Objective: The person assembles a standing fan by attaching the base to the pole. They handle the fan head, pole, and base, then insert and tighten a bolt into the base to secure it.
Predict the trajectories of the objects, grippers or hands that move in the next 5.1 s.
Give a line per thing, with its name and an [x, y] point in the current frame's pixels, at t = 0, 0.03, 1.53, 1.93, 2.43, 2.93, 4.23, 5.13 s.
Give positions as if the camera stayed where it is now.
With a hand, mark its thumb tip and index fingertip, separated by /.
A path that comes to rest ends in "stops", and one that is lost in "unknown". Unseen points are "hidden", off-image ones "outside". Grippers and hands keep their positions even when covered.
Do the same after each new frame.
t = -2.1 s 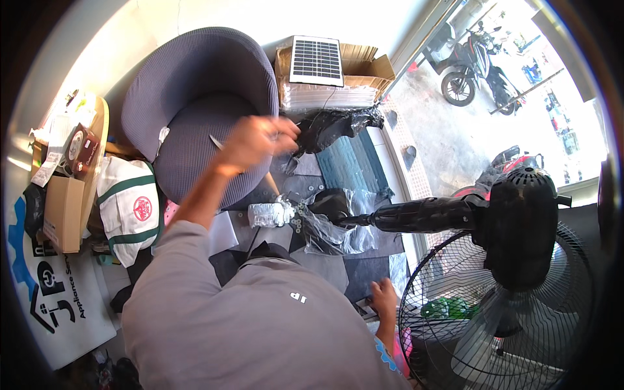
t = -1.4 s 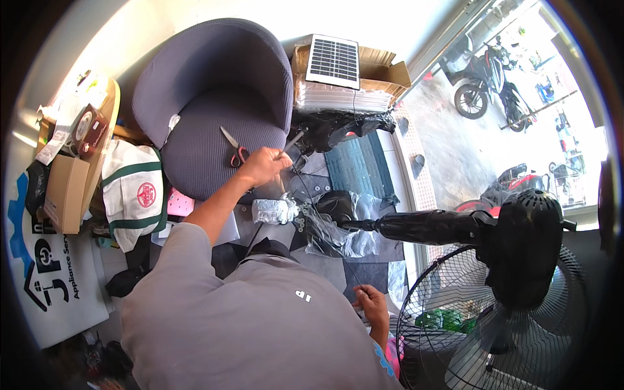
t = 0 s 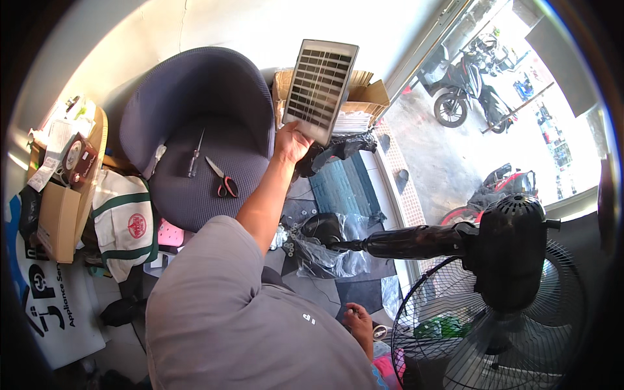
small solar panel: [320, 90] [317, 94] [190, 179] [192, 188] [195, 179] [321, 172] [295, 208] [304, 174]
left hand: [295, 119]/[304, 113] [293, 120]/[304, 114] [258, 116]/[280, 123] [256, 118]/[276, 126] [258, 112]/[274, 121] [261, 126]/[279, 134] [257, 194]/[242, 144] [268, 172]/[267, 155]
right hand: [347, 312]/[346, 306] [348, 310]/[346, 304] [343, 288]/[339, 286] [344, 263]/[342, 252] [331, 267]/[328, 257] [379, 257]/[358, 232] [359, 234]/[353, 225] [370, 239]/[363, 226]

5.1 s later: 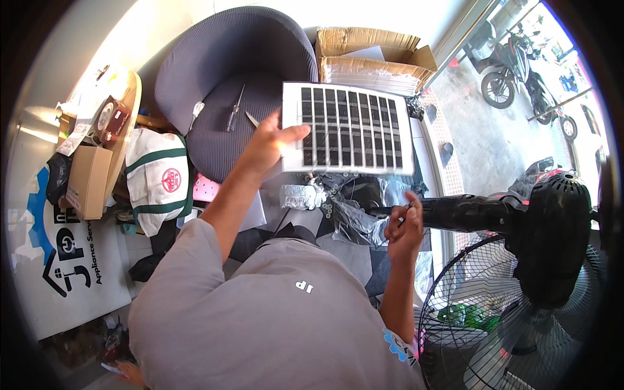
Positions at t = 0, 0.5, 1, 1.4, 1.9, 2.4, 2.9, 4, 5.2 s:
small solar panel: [348, 129] [354, 38] [350, 47] stops
black standing fan: [527, 226] [527, 226] [527, 226] [527, 226] [527, 226] [529, 239] [541, 212] [544, 238] [537, 234]
left hand: [310, 127]/[310, 111] [362, 56]/[352, 54] [366, 97]/[365, 100] [345, 220]/[352, 219] [404, 190]/[411, 166] [519, 236]/[522, 204] [532, 186]/[531, 179] [591, 200]/[591, 194] [475, 226]/[494, 185]
right hand: [412, 208]/[405, 195] [388, 258]/[377, 255] [384, 254]/[385, 245] [372, 226]/[374, 214] [424, 270]/[422, 263] [512, 324]/[524, 305] [537, 331]/[559, 315] [503, 332]/[520, 323] [445, 264]/[453, 252]

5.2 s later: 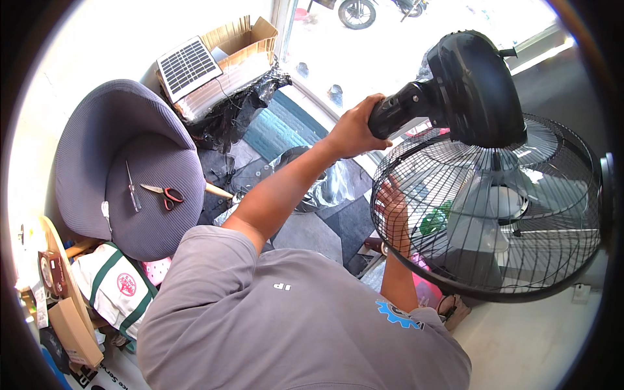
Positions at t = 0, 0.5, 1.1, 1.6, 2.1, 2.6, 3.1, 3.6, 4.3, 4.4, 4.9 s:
black standing fan: [453, 112] [446, 103] [409, 87] [404, 87] [393, 85] [372, 122] stops
left hand: [388, 144]/[383, 96] [380, 137]/[377, 94] [372, 122]/[378, 96] [357, 121]/[349, 94] [356, 103]/[349, 84] [283, 213]/[275, 204] [270, 273]/[255, 254] [269, 270]/[254, 251] [315, 180]/[304, 156] [335, 150]/[321, 117] [343, 135]/[339, 112]
right hand: [389, 191]/[390, 176] [369, 155]/[371, 140] [336, 148]/[342, 134] [328, 141]/[331, 129] [323, 145]/[328, 132] [311, 264]/[320, 251] [309, 274]/[321, 257] stops

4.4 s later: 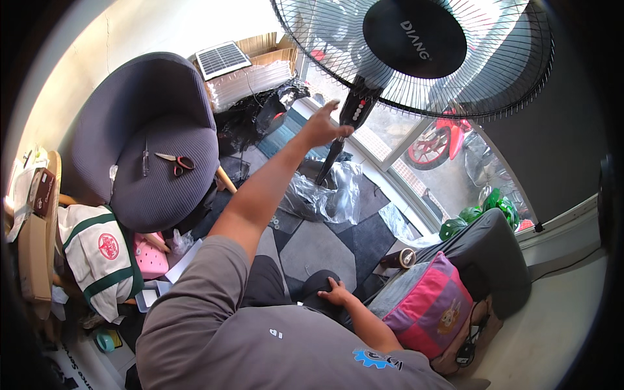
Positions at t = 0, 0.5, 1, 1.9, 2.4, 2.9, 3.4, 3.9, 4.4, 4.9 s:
black standing fan: [378, 70] [378, 70] [378, 70] [378, 70] [378, 70] [386, 48] [383, 49] [384, 49] [391, 42] [375, 54]
left hand: [349, 134]/[336, 106] [357, 116]/[352, 100] [360, 121]/[354, 98] [360, 107]/[352, 94] [255, 43]/[264, 46] [373, 195]/[387, 165] [403, 219]/[401, 178] [413, 258]/[401, 214] [397, 268]/[386, 236] [331, 275]/[310, 253]

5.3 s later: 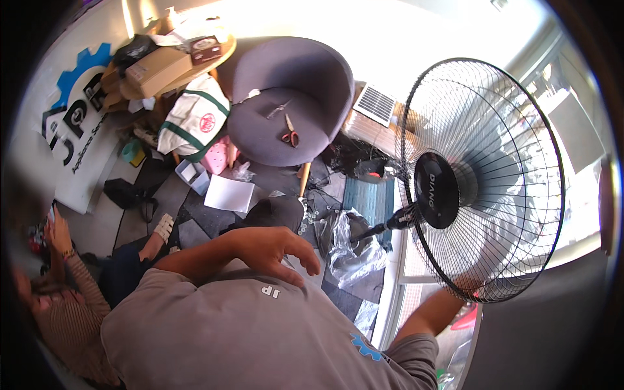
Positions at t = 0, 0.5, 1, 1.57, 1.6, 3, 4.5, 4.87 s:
left hand: [299, 286]/[315, 273] [307, 225]/[316, 218] [298, 164]/[300, 160] [295, 162]/[294, 161] stops
right hand: [482, 243]/[484, 241] [342, 282]/[338, 283] [284, 287]/[296, 299] [277, 286]/[294, 299] [278, 286]/[295, 298] [400, 228]/[426, 237] [283, 287]/[296, 297] [286, 287]/[297, 295]

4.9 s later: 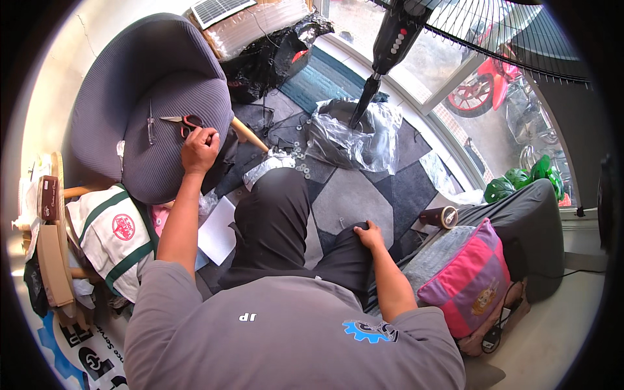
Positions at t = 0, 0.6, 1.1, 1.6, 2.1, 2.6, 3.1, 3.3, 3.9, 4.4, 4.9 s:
bundle of black cord: [266, 119] [266, 119] [266, 119] [266, 119] [266, 119] [266, 119] [266, 119] [266, 119] [267, 125] [301, 137] [376, 182]
right hand: [355, 229]/[369, 222] [357, 225]/[370, 220] [366, 223]/[374, 218] [365, 224]/[373, 218] [363, 226]/[372, 220] [364, 226]/[371, 221] [363, 224]/[369, 220] [352, 210]/[357, 204] [286, 152]/[289, 138] [315, 155]/[321, 138] [389, 187]/[400, 176]

